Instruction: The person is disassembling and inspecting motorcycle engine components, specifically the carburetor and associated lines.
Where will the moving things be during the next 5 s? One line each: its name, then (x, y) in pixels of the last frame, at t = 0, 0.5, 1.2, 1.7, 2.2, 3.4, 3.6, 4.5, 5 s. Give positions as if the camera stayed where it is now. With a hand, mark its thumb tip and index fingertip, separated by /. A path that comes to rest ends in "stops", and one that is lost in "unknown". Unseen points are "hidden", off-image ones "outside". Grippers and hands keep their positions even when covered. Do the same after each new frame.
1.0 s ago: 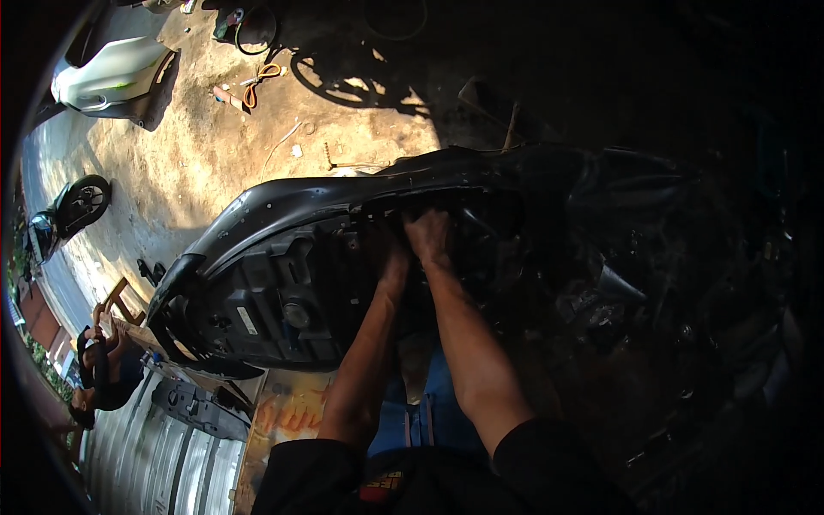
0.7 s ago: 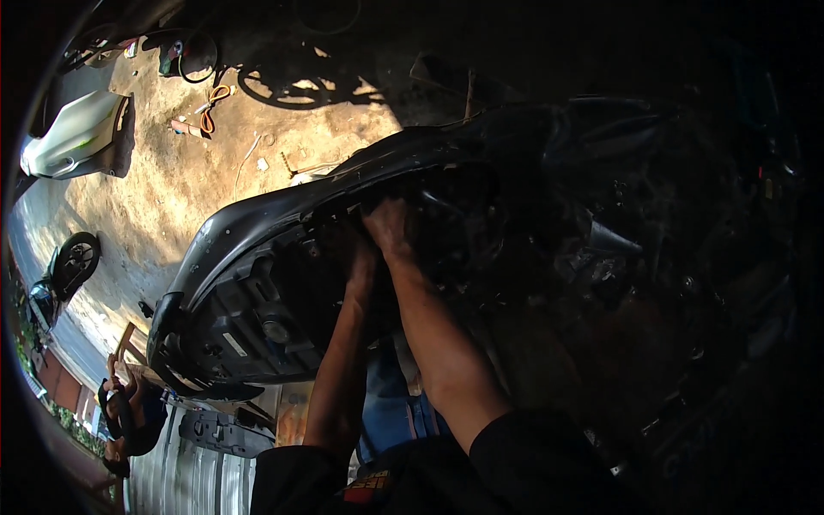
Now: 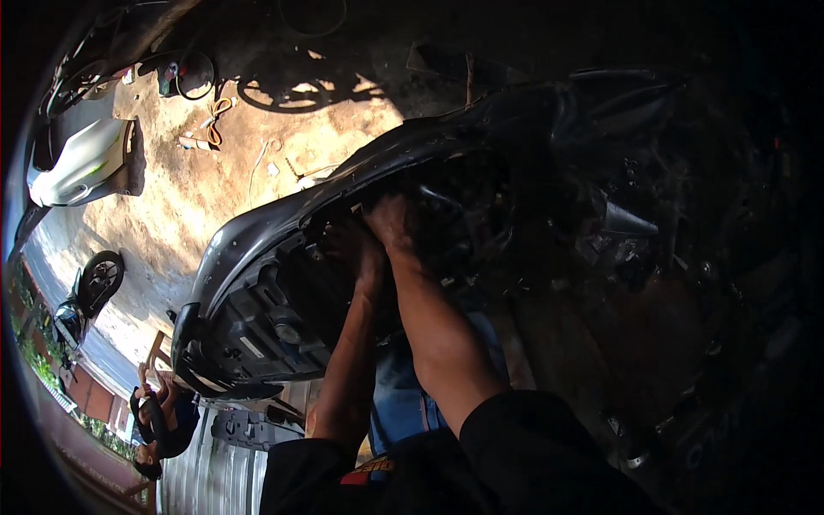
left hand: (363, 222)/(336, 218) (369, 217)/(348, 212) (402, 205)/(375, 208) (409, 214)/(378, 209) (414, 216)/(383, 199) (403, 196)/(391, 201) (400, 190)/(384, 203) (381, 215)/(378, 209) (399, 240)/(393, 228)
right hand: (366, 216)/(379, 213) (360, 194)/(378, 185) (410, 238)/(397, 244) (397, 238)/(398, 233) (430, 259)/(431, 240) (398, 252)/(407, 243) (398, 251)/(408, 247) (408, 237)/(405, 229) (397, 216)/(400, 207)

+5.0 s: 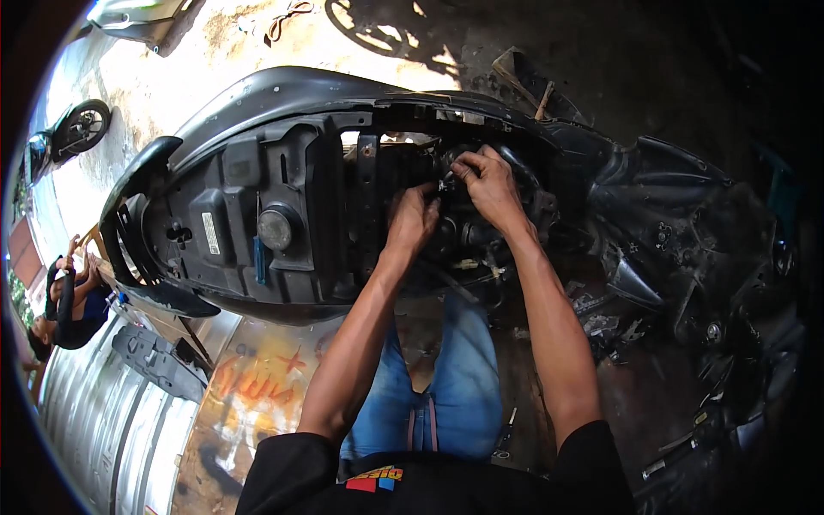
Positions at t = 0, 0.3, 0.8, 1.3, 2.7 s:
right hand: (455, 169)/(458, 164) (460, 171)/(463, 168) (443, 175)/(451, 167) (442, 175)/(454, 171) (481, 200)/(482, 177)

